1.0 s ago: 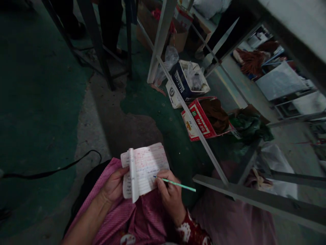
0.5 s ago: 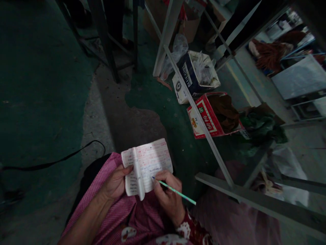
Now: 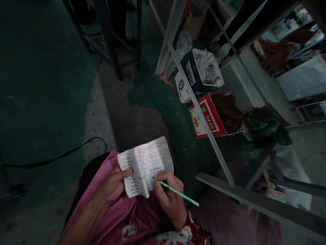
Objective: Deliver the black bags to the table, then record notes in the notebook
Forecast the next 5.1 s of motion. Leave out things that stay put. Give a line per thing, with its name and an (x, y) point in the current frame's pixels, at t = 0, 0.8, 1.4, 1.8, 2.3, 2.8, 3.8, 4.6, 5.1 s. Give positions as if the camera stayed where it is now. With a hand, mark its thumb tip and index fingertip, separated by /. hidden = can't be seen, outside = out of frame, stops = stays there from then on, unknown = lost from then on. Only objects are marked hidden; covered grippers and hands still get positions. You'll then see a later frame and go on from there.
thin green pen: (176, 191) (190, 204) (178, 187) (176, 191) (175, 190) (175, 191) (177, 191) (176, 193) (179, 191)
left hand: (134, 171)/(137, 155) (133, 175)/(138, 158) stops
right hand: (159, 185)/(157, 187) (166, 186)/(162, 187) (162, 180)/(160, 183) (162, 182)/(160, 184) (161, 182)/(159, 185) (162, 182)/(159, 184) (163, 182)/(161, 184) (162, 182)/(160, 186) (164, 182)/(163, 185)

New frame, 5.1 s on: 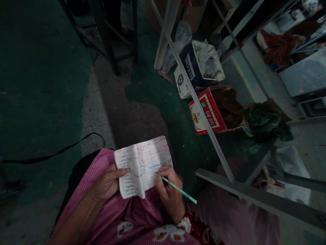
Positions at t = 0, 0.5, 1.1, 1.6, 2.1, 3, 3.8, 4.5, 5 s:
small lined notebook: (143, 167) (144, 167) (144, 168) (143, 169) (143, 170) (142, 170) (149, 173) (157, 169) (153, 158)
thin green pen: (176, 187) (173, 189) (175, 189) (174, 191) (175, 191) (179, 184) (144, 179) hidden hidden
left hand: (129, 171)/(135, 156) (129, 171)/(136, 156) (129, 171)/(136, 156) (128, 173)/(136, 160) (128, 174)/(136, 158) (126, 174)/(134, 161) (132, 170)/(139, 166) (148, 170)/(153, 160) (147, 160)/(147, 149)
right hand: (161, 178)/(159, 181) (159, 178)/(157, 181) (161, 179)/(158, 183) (160, 179)/(157, 182) (161, 181)/(158, 184) (162, 178)/(159, 182) (151, 182)/(141, 172) (174, 170)/(184, 153) (181, 173)/(176, 151)

